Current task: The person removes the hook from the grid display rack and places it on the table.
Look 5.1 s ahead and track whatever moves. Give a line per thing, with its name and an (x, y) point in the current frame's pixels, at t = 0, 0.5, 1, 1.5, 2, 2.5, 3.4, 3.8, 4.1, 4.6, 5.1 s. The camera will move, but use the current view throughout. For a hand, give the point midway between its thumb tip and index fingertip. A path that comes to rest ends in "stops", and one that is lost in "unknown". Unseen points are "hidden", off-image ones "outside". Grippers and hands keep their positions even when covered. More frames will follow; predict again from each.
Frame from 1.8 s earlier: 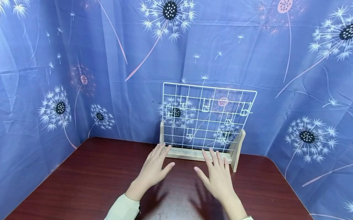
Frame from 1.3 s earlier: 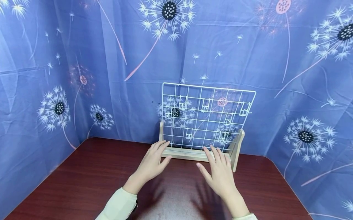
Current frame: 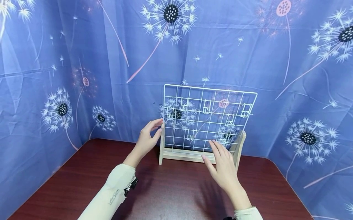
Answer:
left hand: (164, 124) (161, 112) (165, 108) (168, 111) stops
right hand: (208, 149) (207, 146) (208, 144) (209, 144) (214, 143) (223, 141) (255, 119) (255, 115) (252, 113) stops

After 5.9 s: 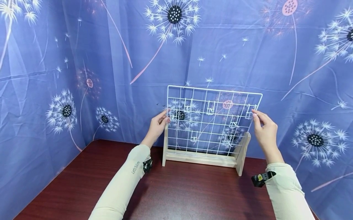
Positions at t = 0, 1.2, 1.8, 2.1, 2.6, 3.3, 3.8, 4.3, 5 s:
white metal hook: (250, 113) (253, 109) (253, 113) (254, 118) (252, 125) (247, 139) (239, 147) (235, 153) (234, 160)
right hand: (256, 112) (258, 108) (259, 114) (260, 119) (257, 127) (252, 143) (245, 152) (241, 160) (239, 167)

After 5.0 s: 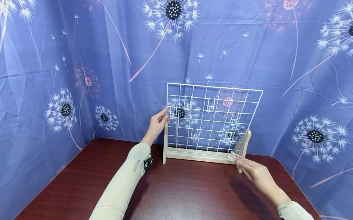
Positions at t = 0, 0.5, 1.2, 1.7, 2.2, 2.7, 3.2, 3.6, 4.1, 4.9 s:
white metal hook: (234, 157) (230, 164) (228, 173) (228, 174) (229, 175) stops
right hand: (240, 165) (236, 171) (232, 178) (231, 181) (230, 184) (233, 187) (233, 187) (230, 178) (236, 159) (236, 143)

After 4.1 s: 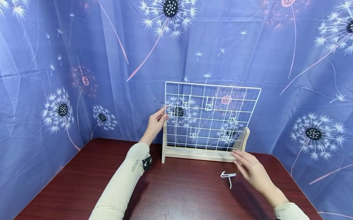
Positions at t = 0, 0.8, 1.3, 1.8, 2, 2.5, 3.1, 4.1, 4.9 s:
white metal hook: (227, 136) (227, 136) (227, 136) (227, 136) (227, 136) (227, 137) (228, 136) (226, 134) (219, 143)
right hand: (235, 158) (234, 141) (229, 137) (231, 136) (231, 136) (229, 137) (231, 136) (228, 138) (222, 145)

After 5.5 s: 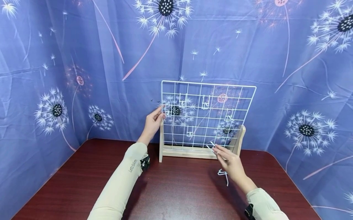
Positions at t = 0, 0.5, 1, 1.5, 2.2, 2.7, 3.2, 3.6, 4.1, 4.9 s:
white metal hook: (212, 147) (210, 152) (207, 158) (206, 163) (206, 169) (206, 171) (206, 172) stops
right hand: (216, 152) (215, 157) (211, 163) (210, 168) (209, 173) (208, 178) (209, 182) (209, 181) (209, 182) (219, 157)

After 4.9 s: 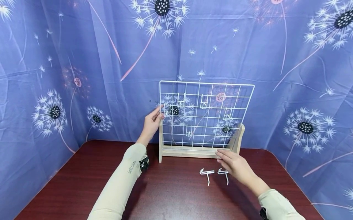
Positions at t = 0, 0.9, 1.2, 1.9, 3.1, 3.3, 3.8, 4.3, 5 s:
white metal hook: (228, 115) (228, 115) (228, 115) (228, 115) (227, 115) (227, 115) (229, 112) (230, 113) (225, 123)
right hand: (218, 157) (234, 132) (236, 126) (231, 119) (229, 117) (230, 116) (231, 114) (232, 115) (228, 125)

